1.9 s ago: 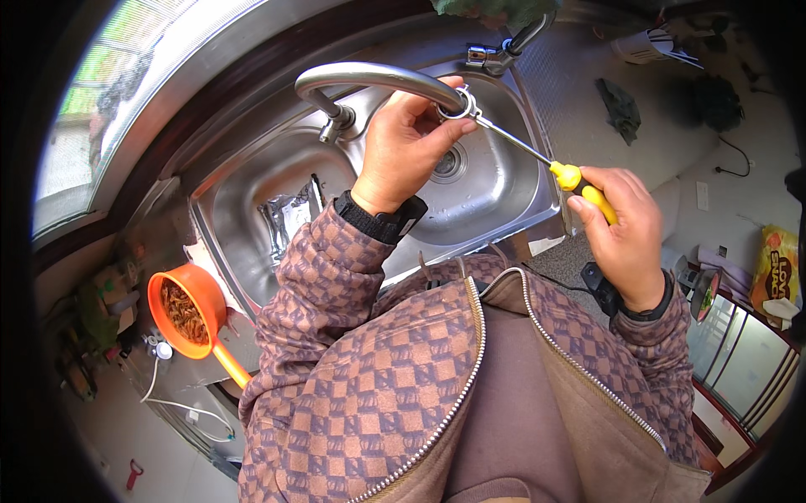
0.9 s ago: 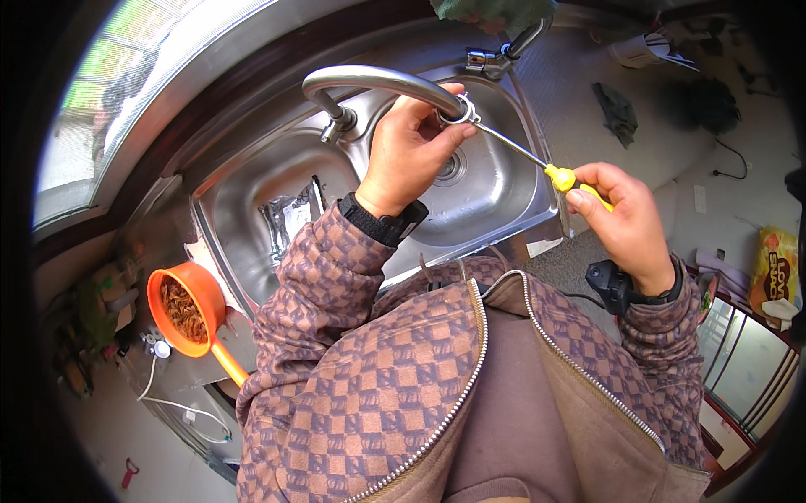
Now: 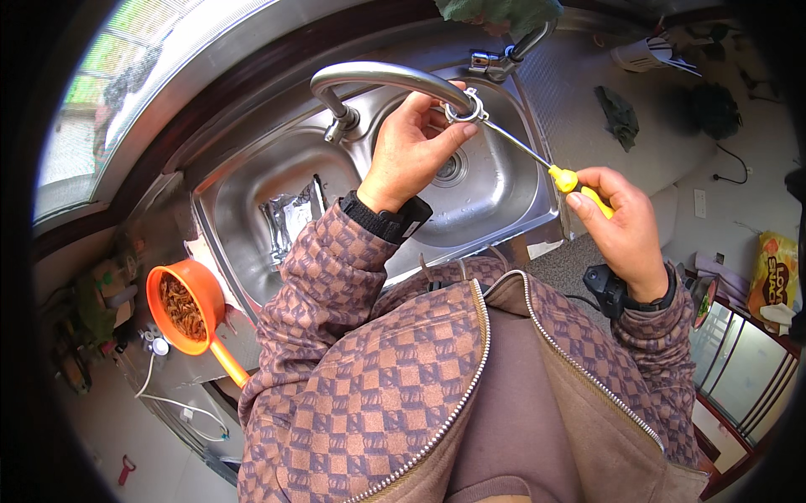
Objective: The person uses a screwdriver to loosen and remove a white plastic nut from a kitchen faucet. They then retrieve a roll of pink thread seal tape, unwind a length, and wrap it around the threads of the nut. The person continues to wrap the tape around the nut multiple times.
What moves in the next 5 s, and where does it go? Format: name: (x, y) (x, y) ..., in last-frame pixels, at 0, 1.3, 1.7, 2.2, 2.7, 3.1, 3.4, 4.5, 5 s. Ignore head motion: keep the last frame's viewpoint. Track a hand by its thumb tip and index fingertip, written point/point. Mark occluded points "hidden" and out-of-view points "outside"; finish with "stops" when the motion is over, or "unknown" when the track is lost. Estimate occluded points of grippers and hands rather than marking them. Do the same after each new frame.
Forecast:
yellow and black screwdriver: (563, 179) (563, 180) (563, 176) (562, 177) (559, 174) (564, 179) (561, 172) (557, 181) (543, 188)
left hand: (473, 130)/(463, 89) (474, 131)/(464, 90) (473, 128)/(463, 90) (474, 127)/(464, 89) (473, 123)/(464, 87) (464, 122)/(459, 80) (458, 119)/(456, 77) (475, 103)/(477, 85) (498, 96)/(482, 88)
right hand: (571, 197)/(576, 184) (571, 200)/(577, 185) (593, 215)/(573, 175) (591, 197)/(566, 173) (586, 209)/(576, 162) (599, 202)/(563, 201) (581, 211)/(583, 173) (587, 195)/(551, 191) (558, 222)/(553, 175)

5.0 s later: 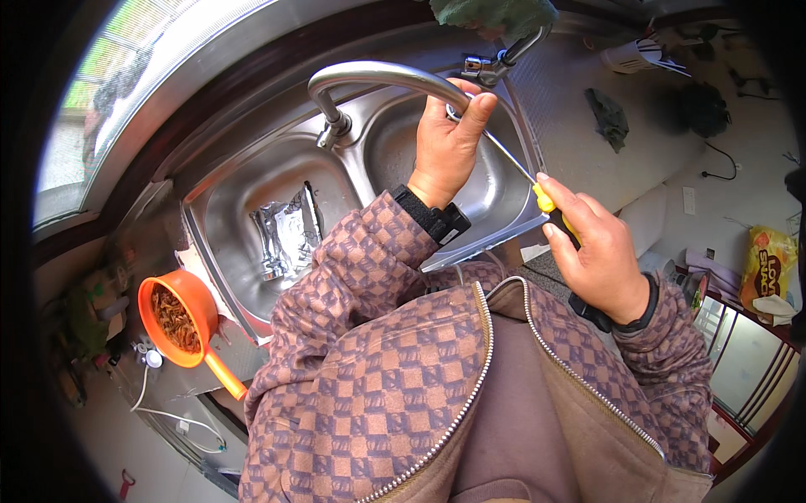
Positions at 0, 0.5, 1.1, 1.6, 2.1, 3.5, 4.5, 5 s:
curved steel faucet spout: (377, 72) (377, 72) (377, 72) (393, 75) (397, 77) (407, 85) stops
left hand: (495, 101)/(478, 93) (490, 127)/(482, 91) (483, 123)/(476, 86) (470, 84)/(482, 91) (474, 81)/(481, 96) (476, 88)/(478, 96) (448, 79)/(470, 97) (448, 78)/(470, 96)
right hand: (556, 226)/(550, 179) (571, 216)/(568, 188) (567, 209)/(556, 188) (548, 206)/(530, 197) (549, 195)/(535, 210) (554, 200)/(559, 196) (573, 214)/(545, 211) (570, 203)/(544, 206)

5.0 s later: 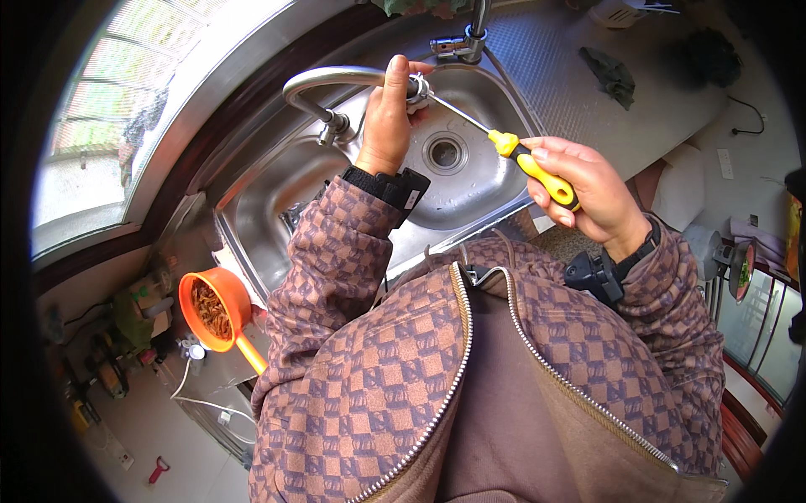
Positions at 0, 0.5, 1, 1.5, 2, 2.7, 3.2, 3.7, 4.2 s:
yellow and black screwdriver: (504, 143) (502, 146) (499, 147) (499, 143) (503, 136) (506, 142) (549, 150) (528, 122) (512, 108)
left hand: (394, 60)/(432, 73) (392, 60)/(431, 73) (400, 61)/(433, 76) (419, 61)/(433, 77) (394, 59)/(431, 71) (401, 61)/(436, 76) (437, 91)/(415, 74) (397, 105)/(392, 78) (389, 103)/(390, 78)
right hand: (538, 148)/(517, 158) (537, 151)/(513, 159) (514, 169)/(504, 137) (514, 171)/(515, 136) (532, 162)/(522, 124) (524, 174)/(536, 157) (569, 178)/(570, 152) (560, 135)/(543, 126) (545, 107)/(527, 116)

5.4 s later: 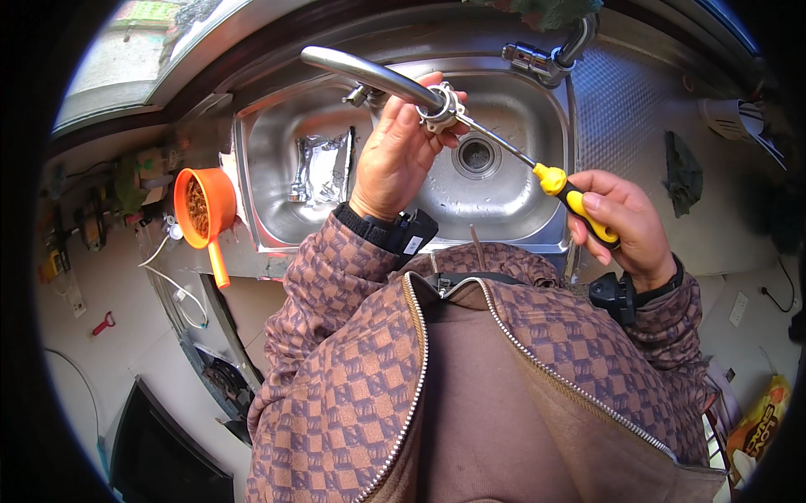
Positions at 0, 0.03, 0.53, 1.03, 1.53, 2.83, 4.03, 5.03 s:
yellow and black screwdriver: (545, 176) (546, 176) (544, 182) (541, 182) (540, 169) (566, 178) (555, 172) (556, 170)
white plastic nut: (441, 107) (441, 107) (445, 104) (464, 106) hidden (443, 99) (447, 109) (444, 108)
curved steel faucet spout: (360, 69) (360, 69) (360, 69) (367, 58) (382, 49) (363, 62) (363, 78) (364, 70)
left hand: (400, 104)/(435, 77) (397, 102)/(435, 77) (442, 97)/(447, 82) (457, 67)/(473, 78) (477, 68)/(481, 80) (473, 105)/(455, 89) (430, 118)/(445, 83) (461, 138)/(442, 85)
right hand: (584, 193)/(558, 191) (584, 193)/(558, 190) (578, 196)/(541, 192) (564, 214)/(536, 173) (566, 220)/(542, 170) (602, 226)/(592, 170) (603, 183)/(578, 173) (596, 202)/(597, 165)

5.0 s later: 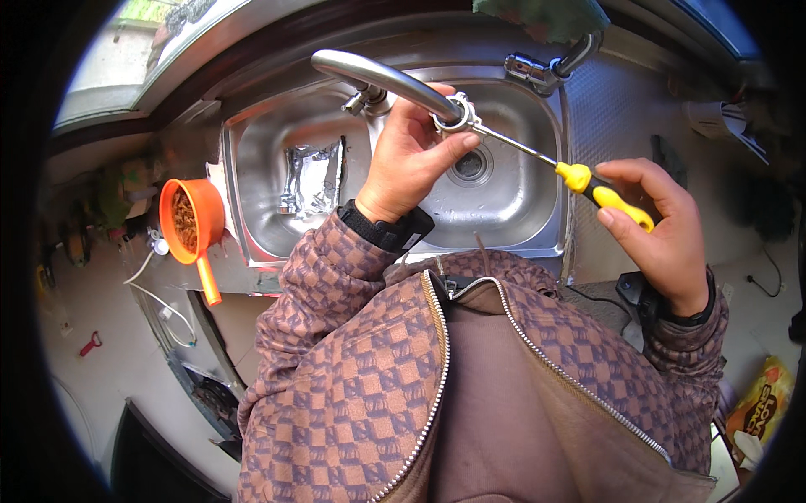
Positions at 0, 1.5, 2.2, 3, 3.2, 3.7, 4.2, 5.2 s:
yellow and black screwdriver: (569, 175) (603, 147) (573, 170) (573, 172) (578, 164) (568, 174) (571, 167) (569, 167)
left hand: (472, 144)/(453, 91) (471, 126)/(463, 85) (438, 120)/(453, 80) (452, 120)/(462, 84) (449, 119)/(461, 85) stops
right hand: (607, 204)/(606, 169) (659, 167)/(644, 150) (632, 186)/(602, 177) (615, 199)/(607, 169) (614, 201)/(611, 155) (623, 184)/(600, 175) (626, 177)/(600, 170) (623, 175)/(597, 170)

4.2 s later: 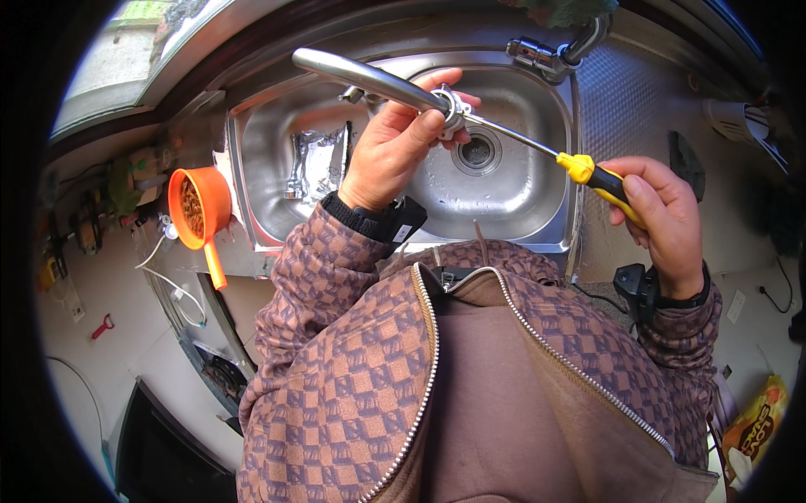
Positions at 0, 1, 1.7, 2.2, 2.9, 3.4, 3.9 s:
yellow and black screwdriver: (569, 163) (567, 164) (567, 162) (567, 159) (567, 161) (577, 151) (586, 144)
right hand: (629, 178)/(601, 168) (627, 176)/(599, 167) (627, 172)/(599, 167) (625, 161)/(595, 161) (621, 186)/(601, 175) (634, 175)/(626, 131) (645, 156)/(633, 109)

